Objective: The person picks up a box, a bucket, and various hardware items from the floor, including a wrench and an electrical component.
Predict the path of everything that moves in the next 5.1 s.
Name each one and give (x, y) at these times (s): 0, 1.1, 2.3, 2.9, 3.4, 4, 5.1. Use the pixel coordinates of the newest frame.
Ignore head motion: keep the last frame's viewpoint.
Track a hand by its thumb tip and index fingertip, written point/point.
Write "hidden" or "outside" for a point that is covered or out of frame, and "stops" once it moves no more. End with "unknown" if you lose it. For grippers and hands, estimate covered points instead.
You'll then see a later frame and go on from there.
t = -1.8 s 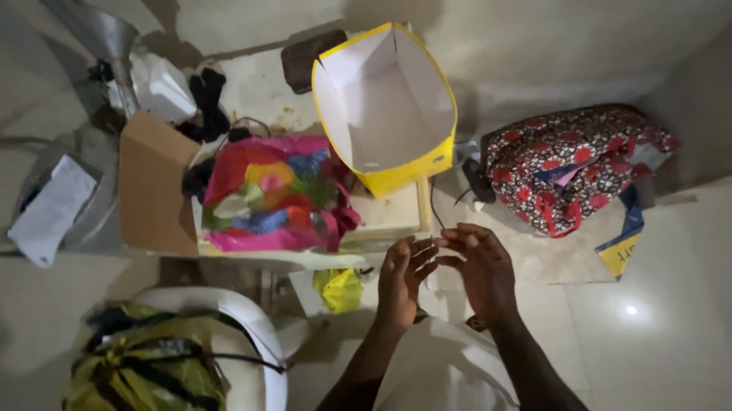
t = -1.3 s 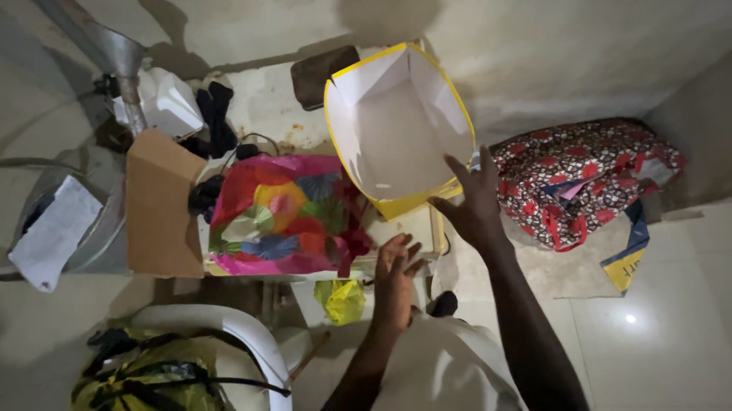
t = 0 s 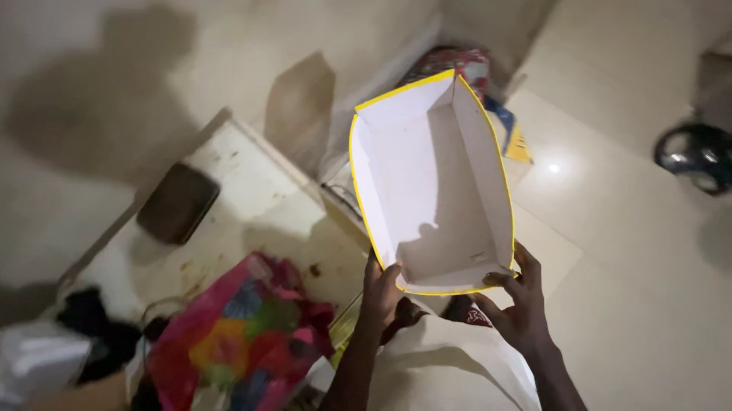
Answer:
yellow cardboard box with white interior: (432, 186) (721, 321) outside outside outside outside hidden
left hand: (400, 268)/(388, 236) (625, 334)/(641, 295) outside outside outside outside outside
right hand: (473, 298)/(486, 276) outside outside outside outside outside outside

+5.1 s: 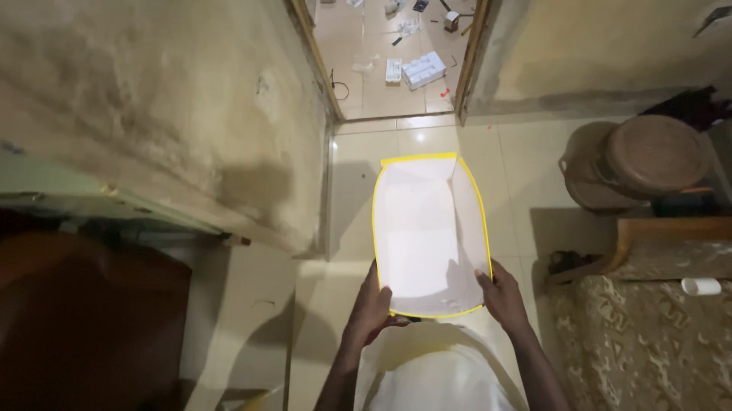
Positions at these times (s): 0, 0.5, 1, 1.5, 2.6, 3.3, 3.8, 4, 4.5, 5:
yellow cardboard box with white interior: (431, 236) (420, 148) (391, 59) (375, 2) outside outside outside outside outside outside
left hand: (385, 296)/(383, 261) (372, 180)/(366, 153) (361, 91)/(352, 86) (344, 28)/(346, 27) outside outside outside outside outside outside
right hand: (478, 272)/(477, 260) (451, 184)/(451, 180) (434, 71)/(434, 70) (409, 9)/(413, 11) outside outside outside outside outside outside

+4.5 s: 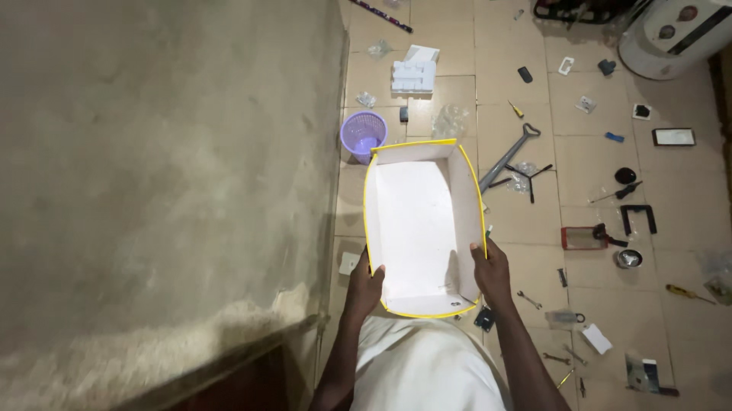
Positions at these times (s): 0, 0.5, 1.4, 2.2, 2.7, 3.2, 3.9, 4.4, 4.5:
yellow cardboard box with white interior: (424, 228) (420, 122) (462, 10) outside outside outside outside outside outside
left hand: (383, 268)/(376, 243) (375, 150)/(372, 132) (418, 37)/(419, 13) outside outside outside outside outside outside
right hand: (473, 246)/(469, 244) (464, 142)/(463, 143) (499, 26)/(497, 30) outside outside outside outside outside outside

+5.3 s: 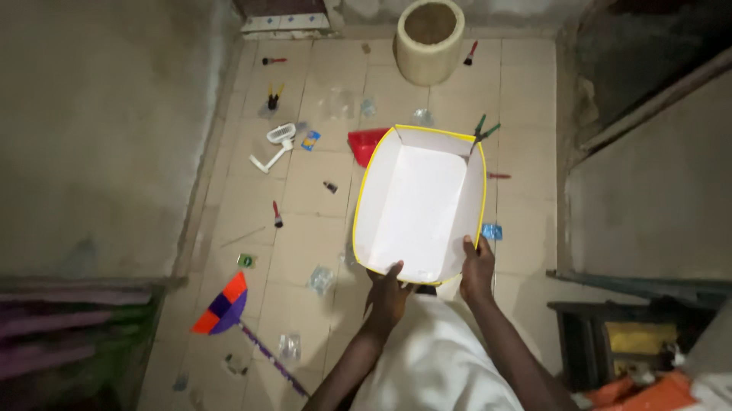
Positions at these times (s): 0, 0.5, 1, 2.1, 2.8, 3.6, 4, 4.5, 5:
yellow cardboard box with white interior: (420, 204) (425, 130) (434, 48) outside outside (375, 49) (382, 55) stops
cream round bucket with brown top: (429, 40) (429, 40) (429, 40) (429, 40) (429, 40) (429, 40) (428, 46) (429, 50) (484, 44)
left hand: (398, 269)/(381, 259) (416, 193)/(408, 175) (392, 76)/(387, 68) outside outside (401, 24)/(399, 25) (415, 13)/(413, 3) (422, 16)/(414, 5) (482, 4)/outside
right hand: (467, 238)/(465, 233) (457, 140)/(464, 134) (444, 47)/(458, 48) outside outside (389, 45)/(392, 50) (441, 38)/(447, 43) (455, 33)/(468, 39) (499, 41)/(505, 50)

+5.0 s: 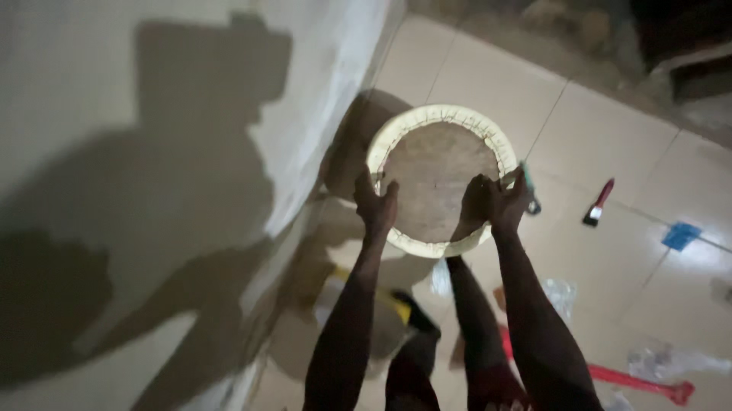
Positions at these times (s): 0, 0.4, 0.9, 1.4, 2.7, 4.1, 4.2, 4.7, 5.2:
yellow cardboard box with white interior: (368, 311) (368, 311) (368, 311) (368, 311) (329, 310) (469, 190) (473, 154) (445, 46) (446, 43)
cream round bucket with brown top: (441, 180) (454, 84) (447, 45) (443, 51) stops
left hand: (396, 184)/(363, 167) (408, 100)/(377, 86) (395, 59)/(377, 46) (412, 138)/(386, 125) (359, 345)/(361, 342) (406, 264)/(395, 240) (403, 227)/(394, 207) (377, 101)/(365, 95) (368, 167)/(374, 161)
right hand: (488, 181)/(508, 176) (502, 78)/(520, 75) (492, 57)/(503, 48) (456, 127)/(491, 105) (354, 325)/(359, 306) (486, 266)/(492, 259) (477, 237)/(477, 230) (454, 115)/(455, 110) (465, 178)/(459, 172)

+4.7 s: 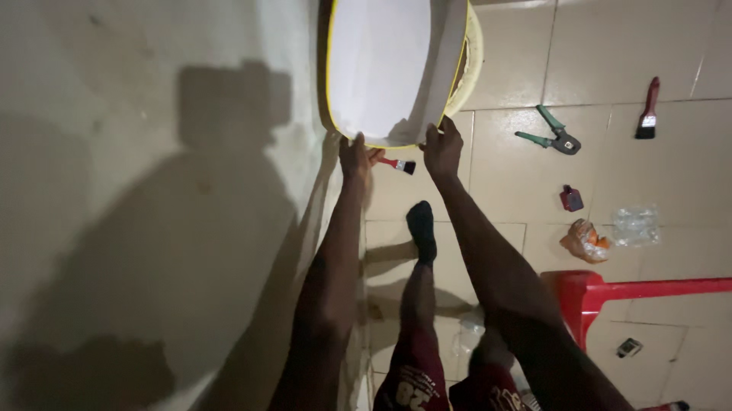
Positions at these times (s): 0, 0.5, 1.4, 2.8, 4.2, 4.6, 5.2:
left hand: (360, 133)/(350, 128) (373, 203)/(379, 190) outside unknown
right hand: (431, 123)/(431, 115) (461, 183)/(456, 174) outside unknown

